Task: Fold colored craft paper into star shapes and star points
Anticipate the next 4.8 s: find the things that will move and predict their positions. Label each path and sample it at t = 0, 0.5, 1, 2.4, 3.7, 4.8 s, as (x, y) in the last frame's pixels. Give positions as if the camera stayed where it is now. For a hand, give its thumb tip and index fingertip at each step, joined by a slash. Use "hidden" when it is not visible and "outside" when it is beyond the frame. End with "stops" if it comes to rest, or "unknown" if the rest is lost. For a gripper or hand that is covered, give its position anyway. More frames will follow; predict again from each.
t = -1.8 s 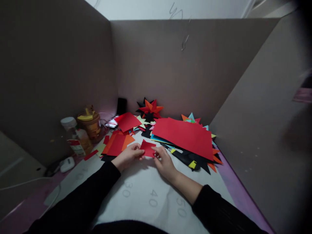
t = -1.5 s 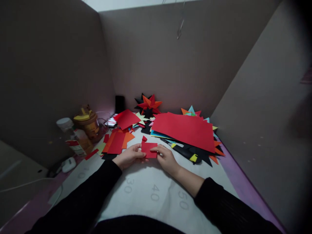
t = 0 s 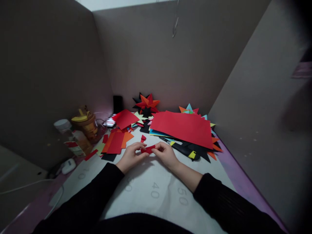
left hand: (149, 153)/(146, 153) (147, 149)/(145, 153) (146, 150)/(143, 141) (147, 150)/(145, 154) (146, 149)/(145, 150) (146, 149)/(145, 146)
right hand: (153, 149)/(156, 151) (154, 146)/(155, 147) (156, 152)/(150, 145) (153, 150)/(157, 152) (155, 148)/(159, 145) (155, 148)/(159, 146)

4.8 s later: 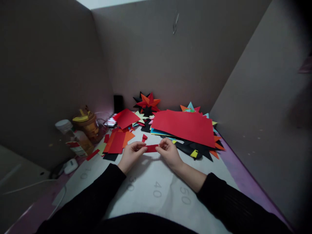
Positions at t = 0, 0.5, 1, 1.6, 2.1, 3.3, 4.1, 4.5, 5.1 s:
small red paper square: (151, 148) (150, 148) (153, 151) (149, 154) (148, 155) (149, 155) (149, 158) (148, 155) (149, 154)
left hand: (148, 148)/(146, 146) (146, 146)/(145, 148) (147, 150)/(149, 151) (144, 152)/(144, 154) (142, 154)/(147, 154) (144, 158)/(146, 150) (147, 154)/(147, 144) (143, 153)/(145, 145) (146, 162)/(152, 163)
right hand: (156, 147)/(161, 145) (156, 147)/(160, 146) (153, 150)/(152, 144) (156, 153)/(153, 149) (153, 156)/(149, 158) (154, 157)/(153, 152) (155, 157)/(150, 158) (154, 157)/(153, 160) (156, 155)/(154, 157)

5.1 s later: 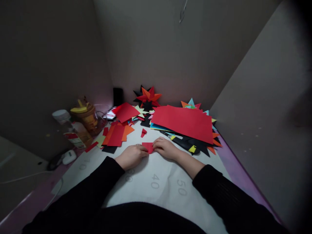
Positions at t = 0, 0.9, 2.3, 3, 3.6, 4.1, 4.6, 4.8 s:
left hand: (144, 155)/(150, 156) (146, 153)/(152, 153) (141, 147)/(149, 146) (145, 153)/(146, 152) (145, 148)/(143, 150) (145, 147)/(143, 150) (145, 148)/(143, 150) (144, 148)/(143, 147)
right hand: (155, 149)/(153, 151) (153, 145)/(152, 147) (157, 150)/(150, 151) (152, 156)/(148, 156) (154, 154)/(147, 156) (154, 154)/(147, 154) (153, 157)/(146, 156) (152, 157)/(144, 154)

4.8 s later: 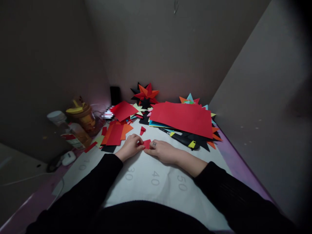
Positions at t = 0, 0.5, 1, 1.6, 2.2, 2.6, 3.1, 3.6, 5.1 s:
right hand: (151, 154)/(144, 152) (155, 150)/(151, 152) (155, 149)/(146, 148) (147, 146)/(147, 138) (150, 144)/(147, 141) (154, 145)/(147, 144) (148, 146)/(147, 134) (148, 144)/(146, 145) (150, 140)/(151, 143)

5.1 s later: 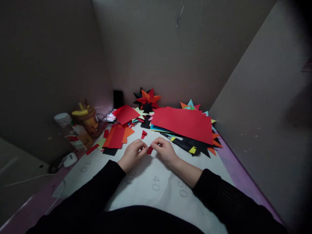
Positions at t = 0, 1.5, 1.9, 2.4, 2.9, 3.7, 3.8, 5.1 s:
small red paper square: (150, 150) (148, 143) (147, 144) (146, 147) (147, 148) (146, 149) (142, 147) (148, 151)
left hand: (148, 148)/(147, 151) (146, 142)/(146, 138) (148, 147)/(146, 139) (146, 143)/(144, 142) (145, 144)/(143, 144) (148, 145)/(146, 142) (146, 143)/(143, 141) (147, 157)/(149, 158)
right hand: (152, 144)/(153, 148) (154, 144)/(152, 144) (153, 145)/(153, 142) (151, 148)/(151, 142) (151, 148)/(150, 143) (152, 147)/(153, 146) (151, 152)/(148, 149) (151, 156)/(149, 157)

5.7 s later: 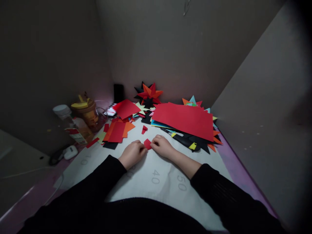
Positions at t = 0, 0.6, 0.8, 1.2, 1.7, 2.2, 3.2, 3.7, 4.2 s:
small red paper square: (147, 144) (147, 145) (147, 145) (148, 144) (148, 144) (147, 146) (147, 145) (154, 135) (149, 144)
left hand: (148, 149)/(146, 153) (145, 148)/(143, 151) (145, 148)/(143, 151) (148, 150)/(150, 149) (148, 152)/(149, 152) (138, 145)/(143, 142) (145, 145)/(148, 145) (147, 145)/(151, 134) (145, 147)/(147, 148)
right hand: (151, 144)/(152, 147) (153, 144)/(153, 146) (153, 144)/(153, 146) (154, 144)/(154, 143) (154, 147)/(149, 149) (153, 148)/(148, 150) (152, 148)/(147, 149) (156, 136)/(159, 132) (153, 143)/(151, 136)

